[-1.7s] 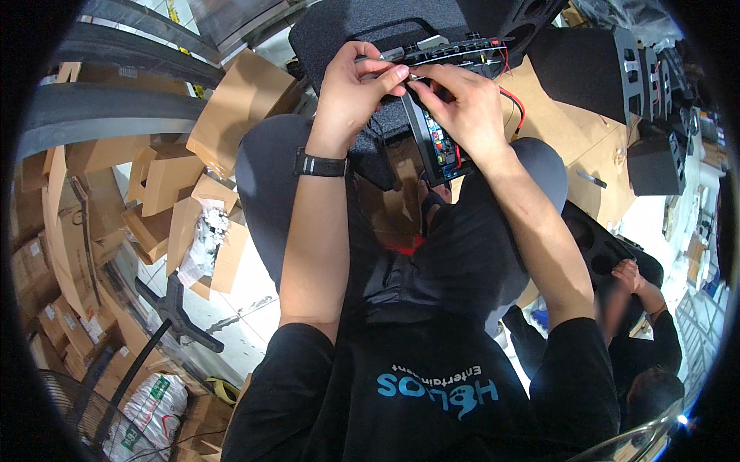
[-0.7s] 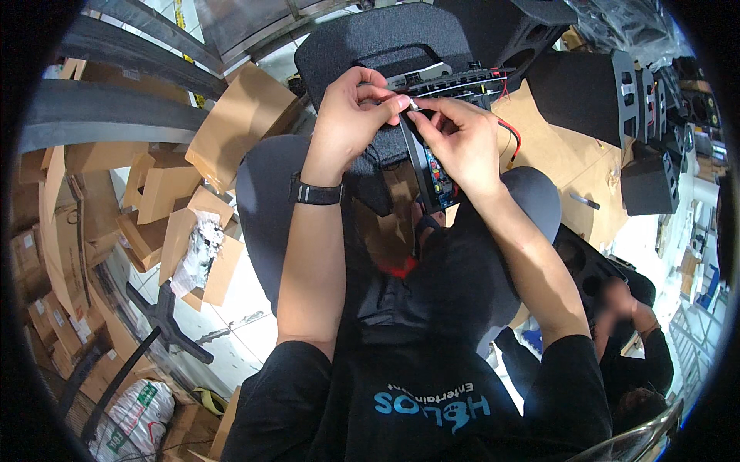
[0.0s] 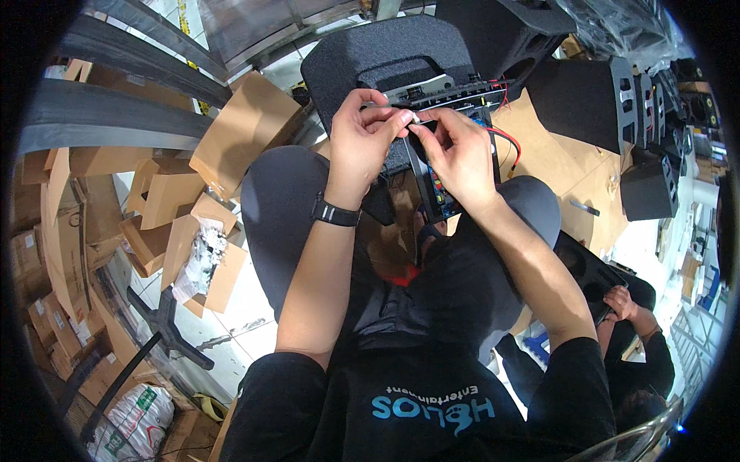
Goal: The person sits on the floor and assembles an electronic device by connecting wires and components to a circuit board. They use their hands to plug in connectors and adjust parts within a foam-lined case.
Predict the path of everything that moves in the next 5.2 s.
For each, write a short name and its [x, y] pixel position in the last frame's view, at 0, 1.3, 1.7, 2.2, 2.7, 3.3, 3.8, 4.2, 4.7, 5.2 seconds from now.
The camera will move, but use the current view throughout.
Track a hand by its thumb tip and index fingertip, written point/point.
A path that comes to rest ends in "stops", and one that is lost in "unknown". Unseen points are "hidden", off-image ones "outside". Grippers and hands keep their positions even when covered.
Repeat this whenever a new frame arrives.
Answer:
left hand: [408, 110]/[387, 100] [408, 122]/[402, 112] [405, 120]/[403, 112] [405, 121]/[407, 113] [403, 124]/[402, 114] [405, 128]/[404, 113] [415, 130]/[412, 112] stops

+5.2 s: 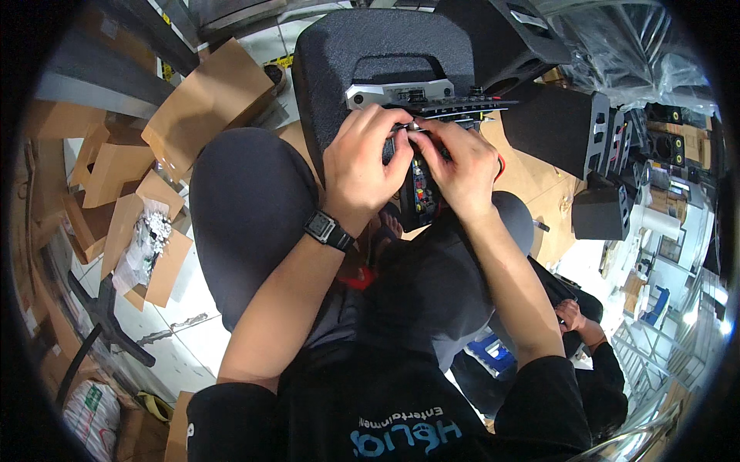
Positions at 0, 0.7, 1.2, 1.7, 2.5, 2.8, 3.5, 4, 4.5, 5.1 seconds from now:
black amplifier module with blue circuit board: [437, 162] [438, 159] [437, 159] [424, 147] [448, 175] [449, 198] [464, 236] [411, 246] [385, 226] [380, 232]
thin black wire with white connector: [412, 125] [410, 122] [403, 122] [401, 117] [393, 121] [409, 143] [417, 186] [420, 197] hidden hidden
left hand: [404, 132]/[403, 117] [403, 130]/[404, 117] [395, 126]/[399, 117] [396, 122]/[397, 111] [381, 126]/[385, 119] [402, 142]/[405, 136] [416, 161]/[421, 152] [405, 217]/[388, 211] [360, 211]/[350, 193] [353, 223]/[349, 215]
right hand: [415, 139]/[421, 123] [472, 99]/[494, 63] [465, 94]/[475, 87] [473, 88]/[447, 83] [494, 135]/[482, 117] [482, 190]/[496, 151] [519, 227]/[495, 219] [444, 244]/[448, 244] [383, 224]/[415, 226] [379, 226]/[412, 228]

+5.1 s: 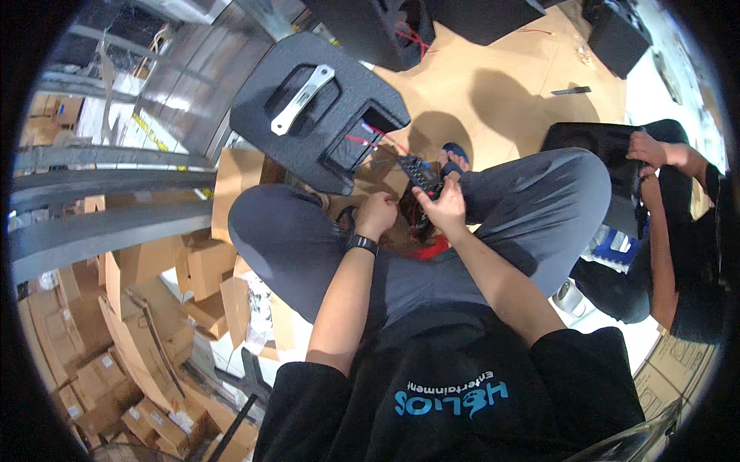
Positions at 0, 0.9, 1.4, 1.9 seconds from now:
black amplifier module with blue circuit board: [420, 194] [388, 198] hidden hidden
left hand: [392, 201]/[389, 198] [384, 198]/[375, 205] [363, 205]/[343, 201] [336, 220]/[305, 206]
right hand: [412, 190]/[447, 174] [382, 221]/[414, 195] [344, 255]/[369, 225] [346, 296]/[348, 261]

